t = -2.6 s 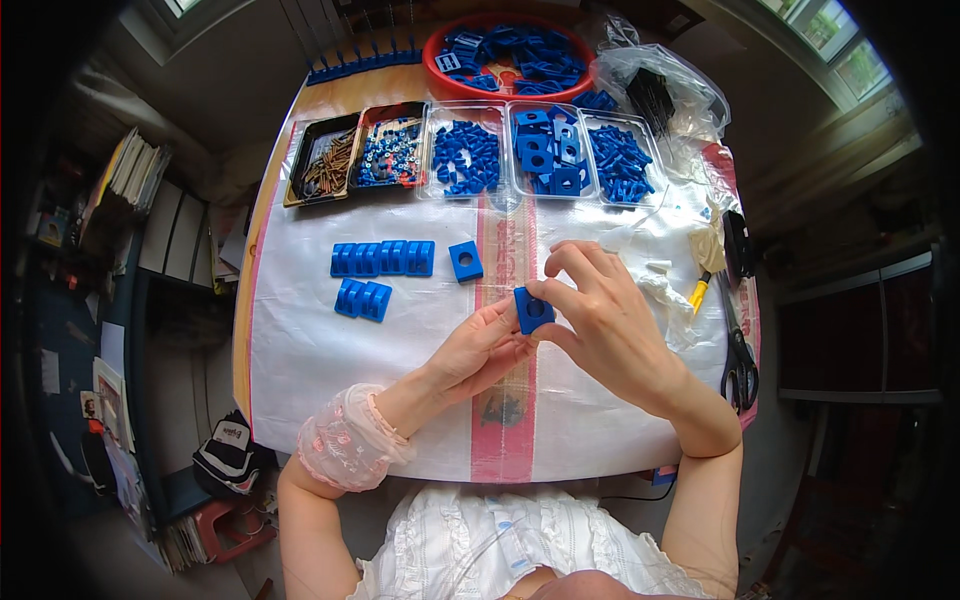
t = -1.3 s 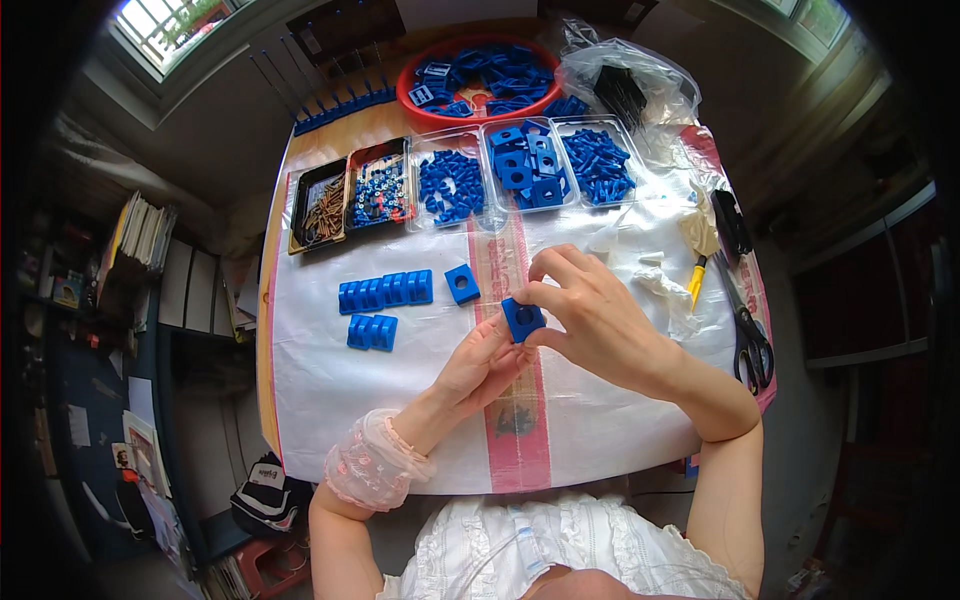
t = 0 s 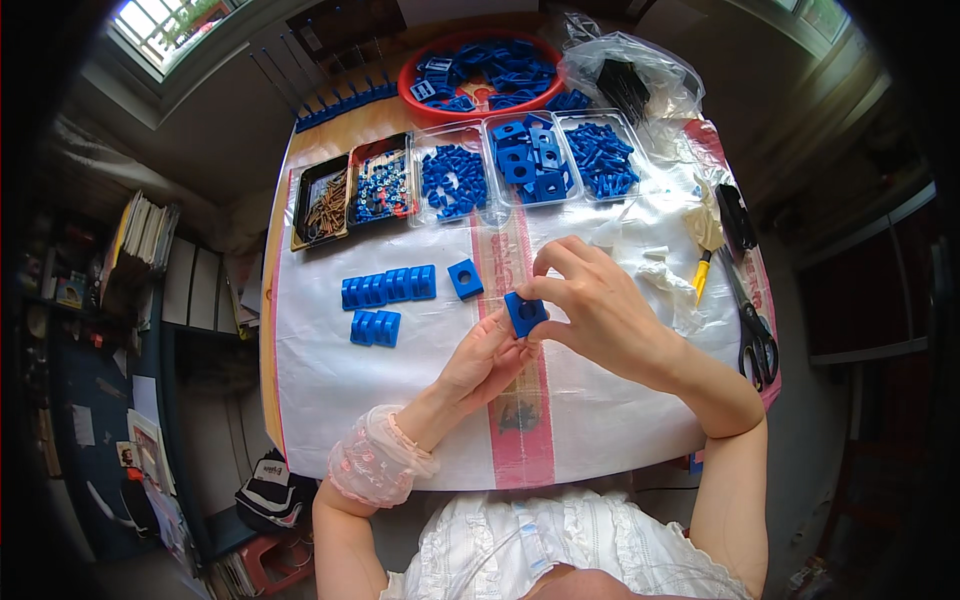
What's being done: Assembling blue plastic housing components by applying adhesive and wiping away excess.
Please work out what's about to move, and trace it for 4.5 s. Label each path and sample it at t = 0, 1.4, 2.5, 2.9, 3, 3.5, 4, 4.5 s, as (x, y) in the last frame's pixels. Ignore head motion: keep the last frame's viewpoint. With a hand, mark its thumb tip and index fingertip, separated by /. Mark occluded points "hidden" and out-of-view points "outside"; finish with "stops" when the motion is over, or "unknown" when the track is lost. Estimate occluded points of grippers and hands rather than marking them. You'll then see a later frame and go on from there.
crumpled white tissue: (665, 277) (665, 277) (665, 277) (665, 277) (665, 277) (665, 277) (665, 277) (635, 286)
right hand: (543, 326)/(532, 296) (544, 330)/(532, 296) (540, 323)/(537, 294) (531, 327)/(516, 283) (528, 329)/(512, 278) (649, 256)/(647, 241) (698, 325)/(709, 310) (656, 304)/(666, 299)

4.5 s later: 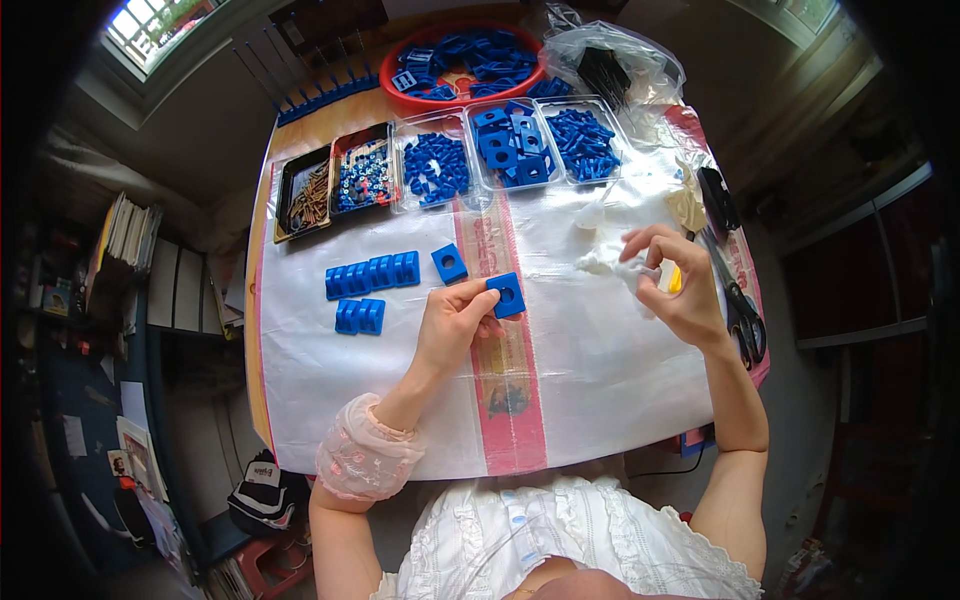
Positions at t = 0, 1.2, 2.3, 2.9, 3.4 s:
crumpled white tissue: (619, 265) (546, 306) (519, 319) (560, 296) (588, 282)
right hand: (641, 282)/(651, 277) (531, 305)/(533, 304) (520, 316)/(520, 306) (567, 291)/(560, 279) (587, 274)/(593, 270)

